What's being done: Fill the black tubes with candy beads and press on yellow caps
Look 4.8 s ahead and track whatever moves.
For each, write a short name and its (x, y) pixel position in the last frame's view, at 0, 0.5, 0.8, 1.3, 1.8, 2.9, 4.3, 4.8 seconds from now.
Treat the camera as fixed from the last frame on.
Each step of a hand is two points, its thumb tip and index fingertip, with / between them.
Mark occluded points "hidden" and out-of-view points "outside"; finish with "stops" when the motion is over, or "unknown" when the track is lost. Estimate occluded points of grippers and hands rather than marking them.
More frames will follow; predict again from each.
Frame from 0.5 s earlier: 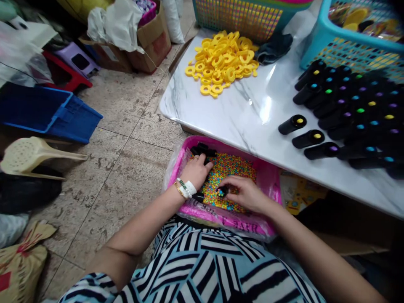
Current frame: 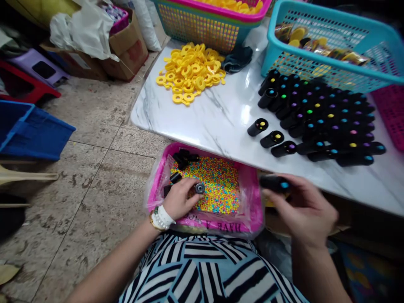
black tube with purple bead: (284, 149) (284, 149) (284, 149) (284, 149) (284, 149) (286, 133) (289, 129) (289, 129)
black tube with yellow bead: (258, 127) (258, 127) (258, 127) (258, 127) (258, 127) (268, 114) (272, 111) (272, 111)
black tube with yellow bead: (272, 139) (272, 139) (272, 139) (272, 139) (272, 139) (273, 126) (280, 119) (280, 119)
black tube with blue bead: (246, 174) (302, 143) stops
black tube with purple bead: (199, 189) (207, 195) (216, 209) (211, 204) (216, 198) (255, 108) (263, 103) (263, 103)
left hand: (201, 194)/(201, 185) (209, 197)/(208, 187) (214, 203)/(213, 188) (186, 192)/(182, 180) (219, 207)/(219, 190) (265, 127)/(258, 104) (182, 182)/(181, 180) (192, 200)/(184, 193)

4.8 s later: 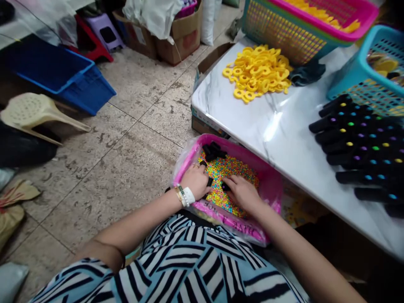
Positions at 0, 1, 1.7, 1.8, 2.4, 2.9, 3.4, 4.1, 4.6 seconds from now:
black tube with purple bead: (226, 186) (247, 188) (398, 225) outside outside stops
black tube with blue bead: (209, 181) (218, 183) (222, 184) (228, 186) (248, 192) (230, 193) (244, 199) (226, 201) (274, 198)
left hand: (213, 190)/(206, 181) (214, 187)/(218, 183) (219, 187)/(222, 183) (224, 189)/(227, 184) (243, 198)/(245, 189) (211, 190)/(209, 184) (206, 198)/(205, 191) (208, 197)/(208, 190) (212, 193)/(216, 184)
right hand: (230, 188)/(223, 180) (248, 194)/(245, 186) (380, 225)/(400, 227) (397, 226)/outside (271, 211)/(279, 194) (231, 198)/(225, 196) (245, 203)/(240, 193) (228, 203)/(222, 199) (271, 204)/(273, 194)

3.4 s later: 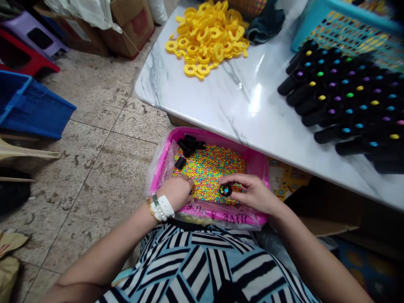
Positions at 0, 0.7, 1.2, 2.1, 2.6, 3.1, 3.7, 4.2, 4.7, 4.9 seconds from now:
black tube with blue bead: (225, 190) (211, 195) (253, 182) (356, 146) (356, 146) (356, 146) hidden hidden hidden hidden
black tube with blue bead: hidden hidden (194, 188) (219, 184) (209, 191) (224, 186) (340, 146) (344, 139) hidden hidden
black tube with purple bead: hidden hidden hidden hidden hidden (198, 179) (203, 180) (202, 182) (213, 182) (215, 180)
left hand: (191, 197)/(190, 191) (194, 196)/(193, 188) (196, 190)/(200, 180) (219, 189)/(218, 179) (186, 170)/(184, 161) (200, 184)/(202, 175) (203, 185)/(207, 179) (204, 185)/(206, 179) (199, 187)/(203, 180) (186, 187)/(188, 179)
right hand: (230, 193)/(222, 184) (216, 196)/(209, 194) (254, 188)/(253, 176) (223, 193)/(217, 176) (214, 192)/(208, 191) (227, 192)/(219, 182) (327, 154)/(346, 161) (330, 155)/(334, 165) (216, 187)/(209, 177) (217, 186)/(216, 172)

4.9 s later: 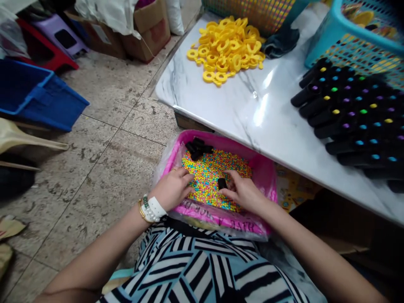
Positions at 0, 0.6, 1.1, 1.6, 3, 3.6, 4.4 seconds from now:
black tube with purple bead: (222, 184) (216, 195) (235, 190) (327, 147) stops
black tube with purple bead: hidden (194, 182) (199, 179) (207, 180) (217, 190) (284, 153) (306, 141)
black tube with blue bead: hidden hidden hidden hidden (201, 161) (201, 164) (201, 179)
left hand: (193, 188)/(195, 180) (196, 188)/(197, 178) (198, 186)/(206, 175) (206, 187)/(212, 174) (202, 167)/(199, 160) (204, 167)/(204, 162) (202, 185)/(202, 174)
right hand: (223, 190)/(223, 176) (219, 196)/(215, 194) (240, 197)/(235, 186) (313, 162)/(318, 173) (224, 193)/(216, 191) (278, 163)/(290, 154) (279, 159)/(278, 146)

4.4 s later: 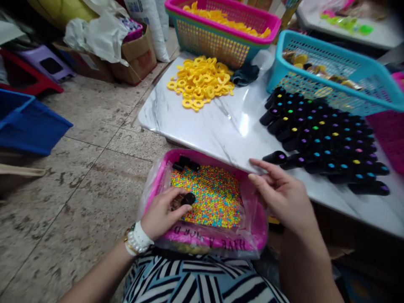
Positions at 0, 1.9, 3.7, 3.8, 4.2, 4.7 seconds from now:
black tube with blue bead: (188, 199) hidden (297, 167) (297, 167) (297, 167) hidden
black tube with blue bead: hidden (177, 214) hidden hidden (308, 173) (308, 173)
black tube with blue bead: hidden hidden (190, 192) (193, 196) (207, 204) (207, 193)
black tube with purple bead: hidden hidden (184, 164) (184, 164) (184, 164) (187, 172)
left hand: (189, 206)/(189, 195) (171, 216)/(180, 216) (192, 197)/(192, 188) (194, 201)/(196, 192) (210, 212)/(208, 201) (190, 174)/(191, 167)

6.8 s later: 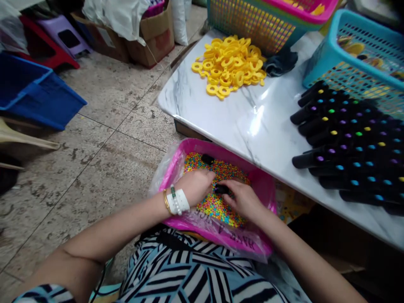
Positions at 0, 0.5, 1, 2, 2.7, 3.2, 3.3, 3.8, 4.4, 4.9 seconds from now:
black tube with purple bead: (221, 189) (220, 210) (208, 212) (315, 222) (306, 224) (304, 227) (314, 229) outside (399, 220) hidden
black tube with yellow bead: (207, 159) (204, 170) (194, 189) (199, 191) (199, 191) (199, 190) (199, 189) (201, 188) (229, 214) (212, 211)
left hand: (209, 186)/(212, 180) (203, 172)/(204, 168) (192, 196)/(194, 187) (198, 197)/(202, 189) (198, 196)/(202, 190) (199, 195)/(203, 188) (199, 195)/(202, 188) (202, 193)/(204, 185) (225, 220)/(228, 203) (206, 261)/(205, 237)
right hand: (226, 194)/(217, 186) (224, 211)/(216, 200) (212, 215)/(204, 212) (297, 225)/(308, 216) (291, 224)/(299, 216) (290, 227)/(297, 218) (292, 228)/(302, 220) (379, 216)/(396, 219) (232, 221)/(231, 198) (217, 214)/(207, 208)

